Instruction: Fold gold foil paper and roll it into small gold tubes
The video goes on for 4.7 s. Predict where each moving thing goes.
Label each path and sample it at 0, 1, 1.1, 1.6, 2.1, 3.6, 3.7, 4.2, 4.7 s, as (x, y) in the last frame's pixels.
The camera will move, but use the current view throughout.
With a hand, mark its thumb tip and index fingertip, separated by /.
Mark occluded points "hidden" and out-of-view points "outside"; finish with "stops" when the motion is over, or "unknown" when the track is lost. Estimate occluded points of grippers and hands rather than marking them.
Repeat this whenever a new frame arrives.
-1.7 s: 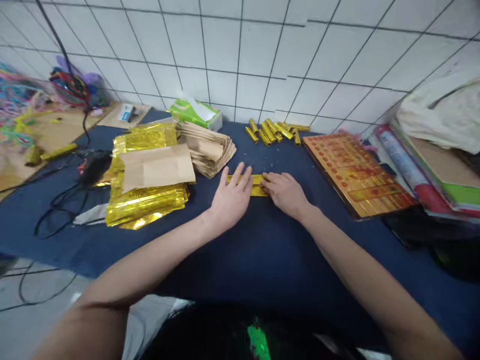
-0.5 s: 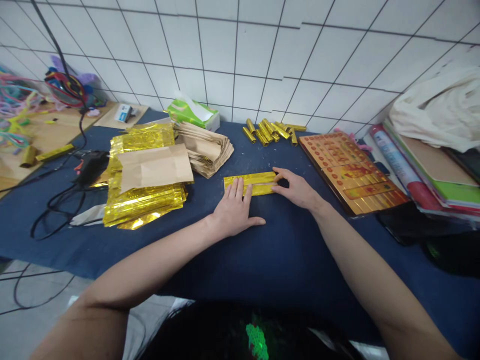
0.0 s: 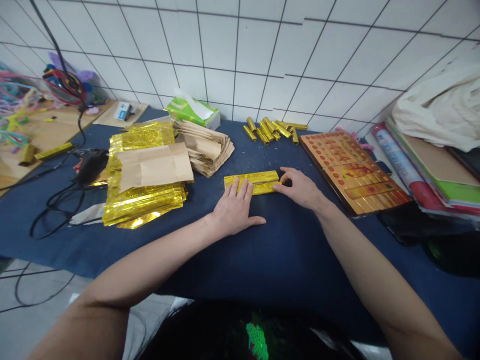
folded gold foil strip: (251, 183) (251, 183) (251, 183) (251, 184) (252, 184) (242, 191) (242, 191) (249, 192) (249, 193)
right hand: (274, 186)/(281, 187) (276, 185)/(268, 178) (276, 185)/(267, 175) (274, 189)/(265, 182) (274, 189)/(264, 182) (250, 200)/(253, 178) (251, 196)/(254, 177) (252, 200)/(251, 177) (251, 202)/(250, 177)

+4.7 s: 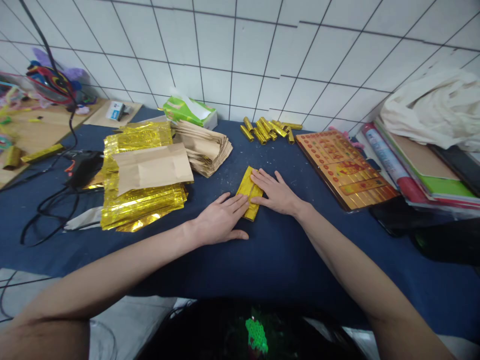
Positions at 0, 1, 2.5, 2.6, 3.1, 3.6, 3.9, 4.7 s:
left hand: (249, 238)/(250, 205) (251, 247)/(252, 208) (254, 253)/(250, 222) (254, 253)/(252, 218) (252, 233)/(251, 217) (252, 229)/(252, 202) (250, 239)/(252, 203) (248, 249)/(255, 204)
right hand: (251, 201)/(248, 176) (248, 197)/(247, 174) (240, 221)/(236, 195) (245, 208)/(242, 186) (245, 206)/(244, 180) (246, 215)/(244, 180) (246, 215)/(244, 180) (240, 211)/(236, 185)

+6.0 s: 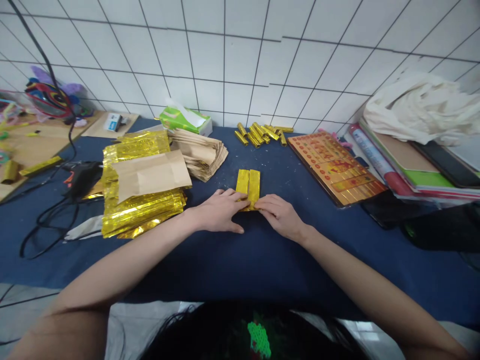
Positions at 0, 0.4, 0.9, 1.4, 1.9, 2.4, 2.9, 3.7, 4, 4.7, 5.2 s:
left hand: (244, 231)/(252, 205) (245, 206)/(250, 206) (242, 203)/(247, 200) (240, 202)/(242, 201) (240, 205)/(238, 202) (240, 201)/(248, 185) (239, 204)/(252, 195) (240, 205)/(254, 195) (241, 205)/(253, 195) stops
right hand: (261, 210)/(252, 210) (258, 205)/(255, 210) (258, 203)/(256, 206) (258, 202)/(255, 202) (257, 202)/(255, 202) (259, 203)/(255, 200) (258, 204)/(251, 199) (258, 196)/(250, 186) (257, 193)/(250, 182) (254, 202)/(258, 200) (258, 200)/(259, 202)

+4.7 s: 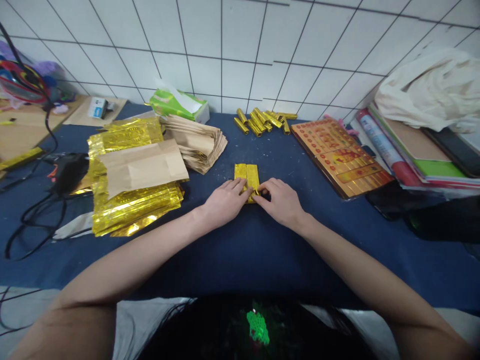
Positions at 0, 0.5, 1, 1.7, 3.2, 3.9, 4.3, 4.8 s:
folded gold foil strip: (247, 183) (248, 183) (248, 182) (247, 183) (247, 182) (249, 192) (251, 197) (249, 184)
brown-backed gold foil sheet: (144, 167) (144, 167) (144, 167) (144, 167) (144, 167) (145, 174) (147, 125) (195, 26)
left hand: (243, 197)/(251, 189) (243, 197)/(251, 189) (249, 207)/(254, 191) (252, 222)/(256, 192) (248, 211)/(252, 194) unknown
right hand: (255, 195)/(259, 193) (260, 192)/(260, 195) (262, 189)/(261, 190) (264, 190)/(262, 193) (256, 203)/(252, 202) (174, 167)/(169, 168) (181, 112)/(180, 117) (231, 15)/(216, 18)

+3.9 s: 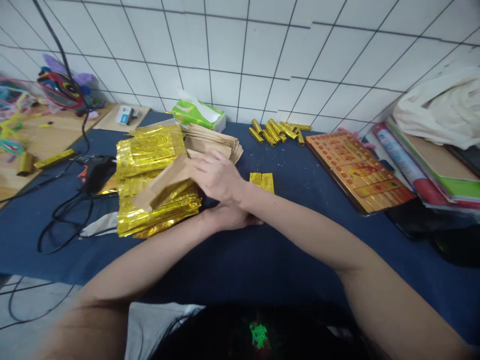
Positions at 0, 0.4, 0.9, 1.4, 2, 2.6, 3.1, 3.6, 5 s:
folded gold foil strip: (264, 201) (265, 206) (264, 194) (265, 209) (263, 194) (263, 192) (262, 192) (262, 193) (269, 186)
brown-backed gold foil sheet: (169, 179) (177, 134) (228, 48) (207, 140) stops
right hand: (195, 174)/(189, 174) (209, 123)/(204, 127) (264, 40)/(249, 42) (198, 156)/(205, 160) (266, 193)/(262, 184) (274, 214)/(272, 217) (275, 206)/(278, 216) (277, 208)/(277, 211) (276, 203)/(275, 210)

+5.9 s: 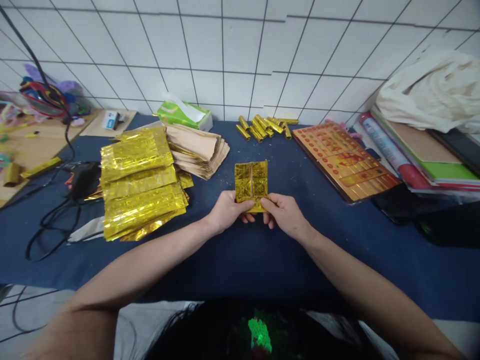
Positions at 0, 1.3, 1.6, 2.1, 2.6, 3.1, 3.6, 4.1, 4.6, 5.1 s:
folded gold foil strip: (251, 186) (251, 188) (254, 185) (256, 188) (252, 198) (244, 196) (244, 195) (244, 198) (242, 204) (247, 211)
left hand: (258, 204)/(255, 205) (258, 206)/(254, 208) (258, 209)/(255, 210) (259, 210)/(253, 217) (243, 206)/(236, 211) (229, 199)/(226, 201) (237, 217)/(236, 201) (239, 232)/(237, 204) (239, 238)/(240, 207) (230, 218)/(233, 206)
right hand: (259, 200)/(264, 212) (255, 207)/(261, 217) (260, 200)/(265, 212) (259, 203)/(263, 212) (255, 209)/(262, 219) (230, 238)/(227, 209) (225, 248)/(228, 208) (234, 265)/(233, 224) (223, 194)/(226, 191) (246, 191)/(249, 194)

